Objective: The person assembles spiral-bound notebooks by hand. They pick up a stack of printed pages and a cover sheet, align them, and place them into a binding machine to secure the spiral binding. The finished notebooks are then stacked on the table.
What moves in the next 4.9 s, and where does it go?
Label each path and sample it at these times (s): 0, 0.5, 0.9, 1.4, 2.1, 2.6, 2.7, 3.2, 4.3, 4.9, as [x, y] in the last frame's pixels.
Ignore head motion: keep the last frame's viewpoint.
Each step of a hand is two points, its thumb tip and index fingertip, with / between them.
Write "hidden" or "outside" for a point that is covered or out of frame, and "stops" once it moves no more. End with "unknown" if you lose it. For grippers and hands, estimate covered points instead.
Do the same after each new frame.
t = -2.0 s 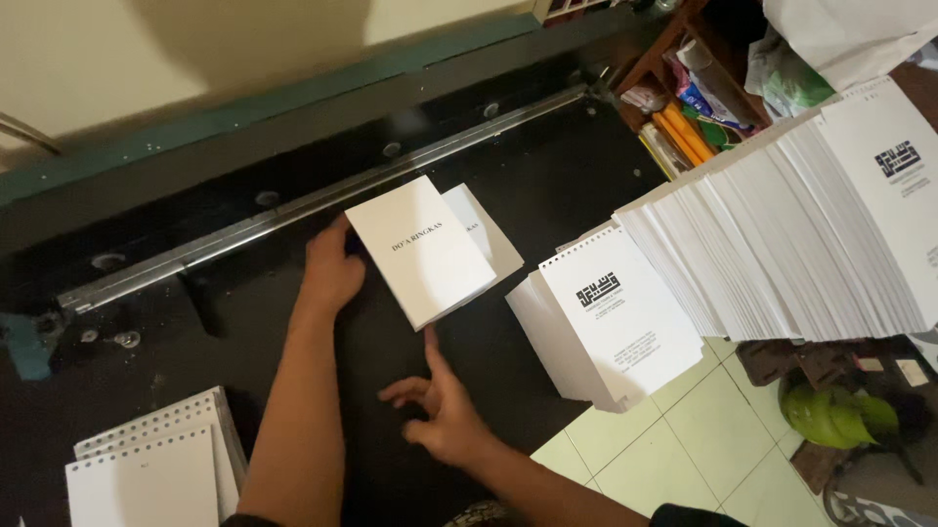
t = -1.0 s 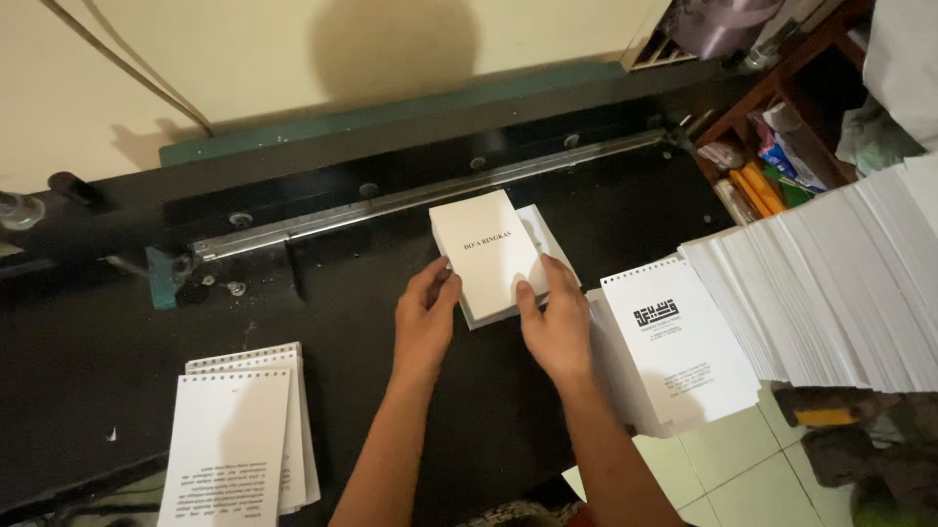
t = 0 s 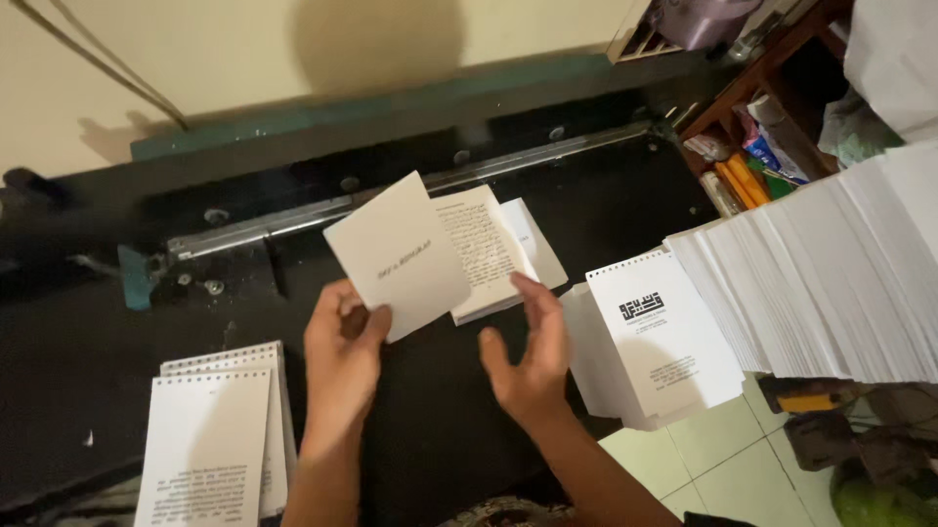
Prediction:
page bundle with DO'A RINGKAS title: [399, 256] [420, 408] [416, 375] [398, 366] [343, 293] [312, 262] [312, 260] [310, 259] [323, 285] [203, 430]
left hand: [390, 323]/[378, 299] [411, 429]/[408, 412] [417, 405]/[409, 393] [406, 406]/[400, 398] [302, 486]/[257, 453] [238, 434]/[201, 407] [239, 423]/[206, 397] [292, 441]/[204, 400] [242, 410]/[199, 393] [247, 491]/[215, 415]
right hand: [489, 337]/[522, 291] [427, 411]/[426, 387] [431, 394]/[431, 377] [434, 400]/[441, 357] [378, 329]/[385, 290] [344, 288]/[350, 251] [344, 287]/[350, 250] [347, 286]/[350, 249] [369, 324]/[371, 278] [359, 390]/[344, 362]

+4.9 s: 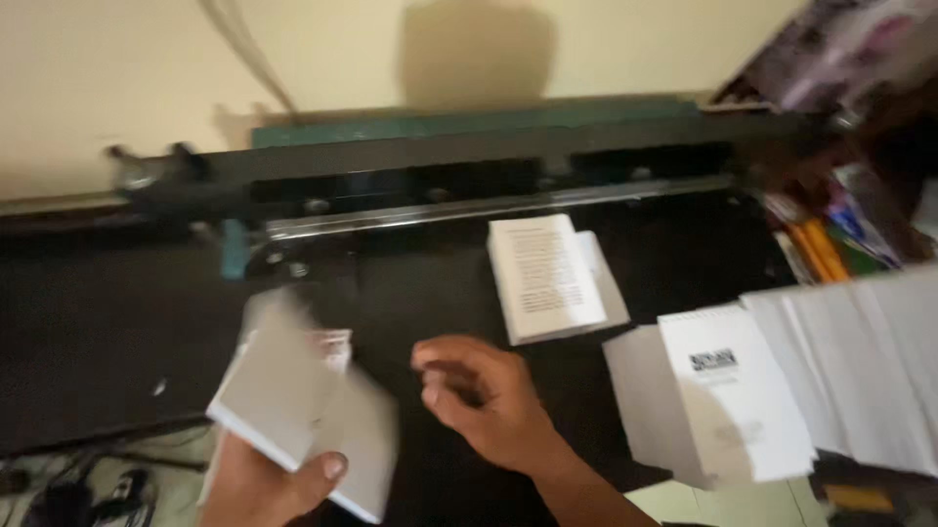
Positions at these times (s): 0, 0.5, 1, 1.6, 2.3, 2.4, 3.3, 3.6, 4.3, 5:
page bundle with DO'A RINGKAS title: [300, 403] [283, 393] [273, 423] stops
page bundle with Arabic and Latin text: [547, 275] [547, 275] [539, 272] [521, 279] [493, 254] [475, 253] [461, 388] [461, 376] [533, 401] [486, 384]
left hand: [327, 466]/[305, 391] [365, 411]/[277, 393] [514, 284]/[500, 266] [501, 298]/[488, 275] [473, 295]/[463, 268] [460, 303]/[451, 270] [459, 401]/[453, 396] [460, 396]/[458, 386] [494, 320]/[467, 304] [428, 402]/[432, 390]
right hand: [436, 394]/[426, 364] [563, 315]/[603, 287] [588, 310]/[591, 290] [579, 313]/[582, 290] [570, 321]/[585, 293] [577, 324]/[602, 290] [466, 403]/[474, 371] [467, 395]/[469, 380] [508, 417]/[517, 409] [503, 403]/[506, 366]

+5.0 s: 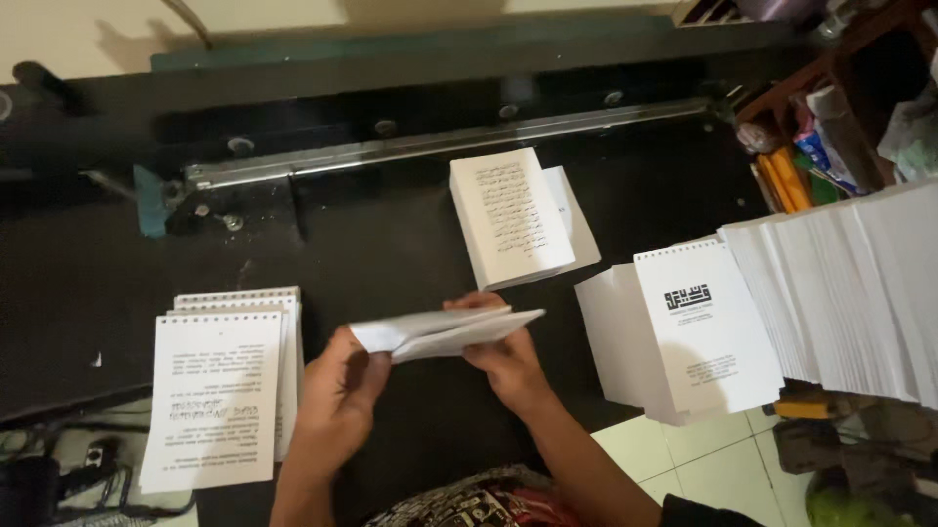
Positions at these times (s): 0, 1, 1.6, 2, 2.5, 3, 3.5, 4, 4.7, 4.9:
page bundle with Arabic and Latin text: [451, 335] [428, 349] [423, 345] [414, 329] [392, 307] [344, 230] [337, 201] stops
left hand: [385, 360]/[389, 348] [423, 354]/[405, 340] [424, 353]/[412, 349] [414, 355]/[407, 348] [403, 353]/[396, 325] [400, 486]/[399, 429] [364, 458]/[351, 400] [346, 433]/[330, 382] [352, 428]/[339, 382] [355, 428]/[340, 378]
right hand: [470, 353]/[471, 315] [427, 355]/[433, 330] [432, 344]/[429, 336] [438, 351]/[438, 331] [447, 350]/[455, 292] [379, 269]/[393, 228] [368, 236]/[381, 194] stops

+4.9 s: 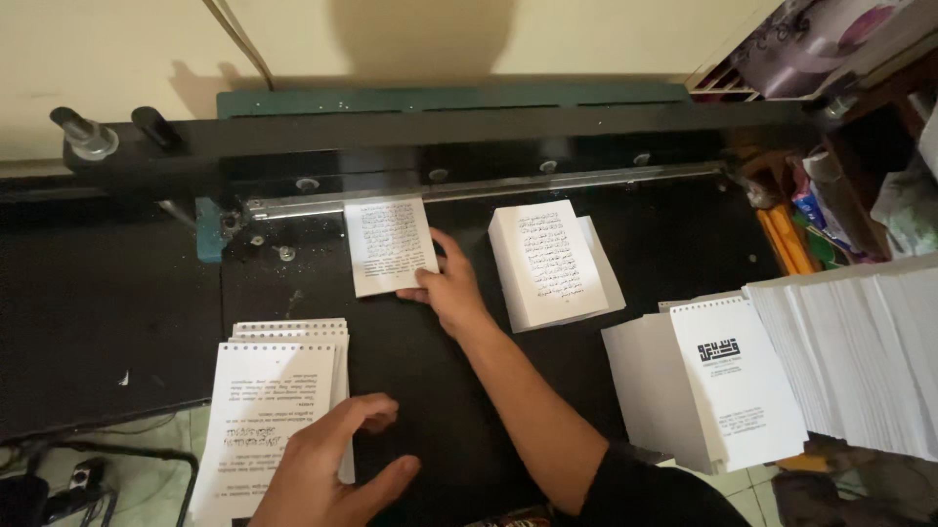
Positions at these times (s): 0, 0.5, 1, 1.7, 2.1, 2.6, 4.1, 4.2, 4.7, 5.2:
page bundle with Arabic and Latin text: [390, 244] [368, 343] [254, 405] [259, 415] stops
page bundle with Arabic text and blank back: [550, 262] [550, 262] [550, 262] [540, 263] [523, 264] [460, 347] [444, 337] [442, 339] [393, 275] [386, 238]
left hand: [413, 469]/[397, 419] [339, 420]/[347, 317] [333, 415]/[233, 409] [530, 301]/[498, 279] [514, 284]/[506, 271] [446, 376]/[441, 356] [442, 401]/[440, 362] [439, 398]/[433, 368] [468, 516]/[447, 464] [400, 489]/[378, 436]
right hand: [419, 283]/[429, 239] [437, 374]/[433, 309] [561, 296]/[569, 274] [587, 286]/[596, 270] [595, 297]/[613, 275] [484, 380]/[485, 346] [493, 396]/[506, 334] [490, 389]/[499, 331] [427, 314]/[432, 273] [416, 274]/[422, 239]

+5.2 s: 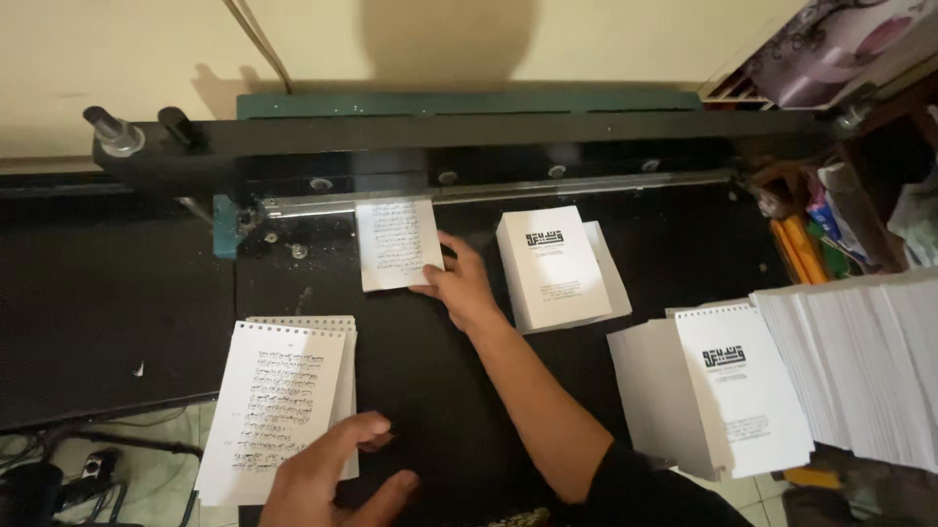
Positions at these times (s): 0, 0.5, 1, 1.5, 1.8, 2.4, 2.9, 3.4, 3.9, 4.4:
page bundle with Arabic text and blank back: [399, 243] [398, 246] [399, 247] [398, 247] [399, 247] [401, 340] [315, 391] [268, 422] stops
page bundle with black logo cover: [555, 266] [555, 266] [555, 266] [555, 266] [555, 266] [555, 266] [555, 266] [555, 266] [549, 266] [529, 266]
left hand: [408, 487]/[388, 435] [318, 429]/[262, 404] [322, 429]/[263, 406] [323, 432]/[263, 405] [320, 428]/[262, 409] [358, 427]/[377, 338] [369, 457]/[302, 398] [360, 412]/[266, 397] [532, 275]/[511, 262] [512, 278]/[499, 258]
right hand: [427, 279]/[434, 245] [426, 280]/[433, 243] [426, 280]/[431, 243] [427, 281]/[432, 243] [428, 282]/[434, 246] [472, 378]/[475, 309] [515, 351]/[514, 315] [577, 299]/[611, 273] [584, 293]/[601, 276] [573, 300]/[585, 279]

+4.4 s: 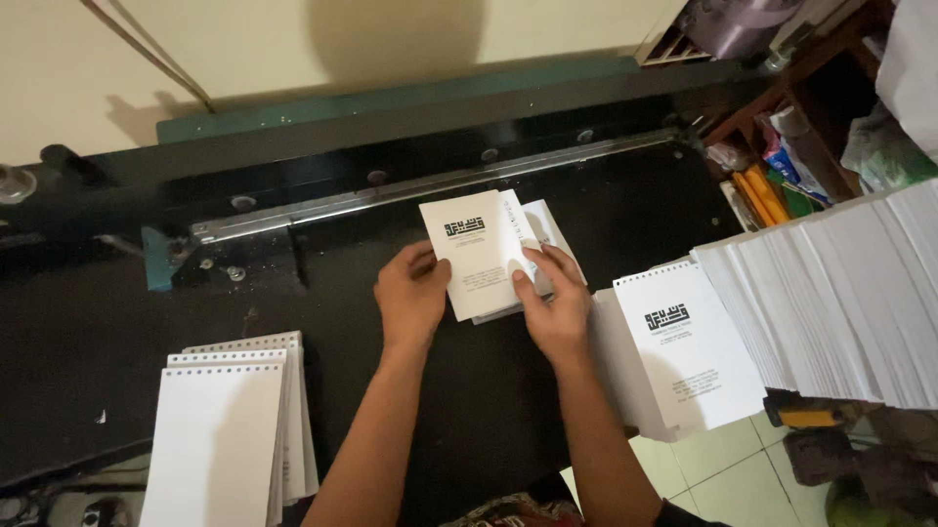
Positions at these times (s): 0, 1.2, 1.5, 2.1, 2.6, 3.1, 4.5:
page bundle with black logo cover: [473, 255] [405, 374] [414, 383] [416, 371] [400, 342] [359, 281] [338, 255]
left hand: [449, 271]/[437, 251] [398, 399]/[385, 375] [414, 395]/[400, 384] [415, 389]/[407, 390] [405, 384]/[402, 350] [363, 491]/[298, 429] [275, 451]/[217, 427]
right hand: [518, 283]/[528, 260] [434, 391]/[441, 351] [427, 399]/[425, 365] [432, 385]/[434, 383] [454, 398]/[464, 329] [390, 323]/[401, 274] [368, 286]/[371, 238]

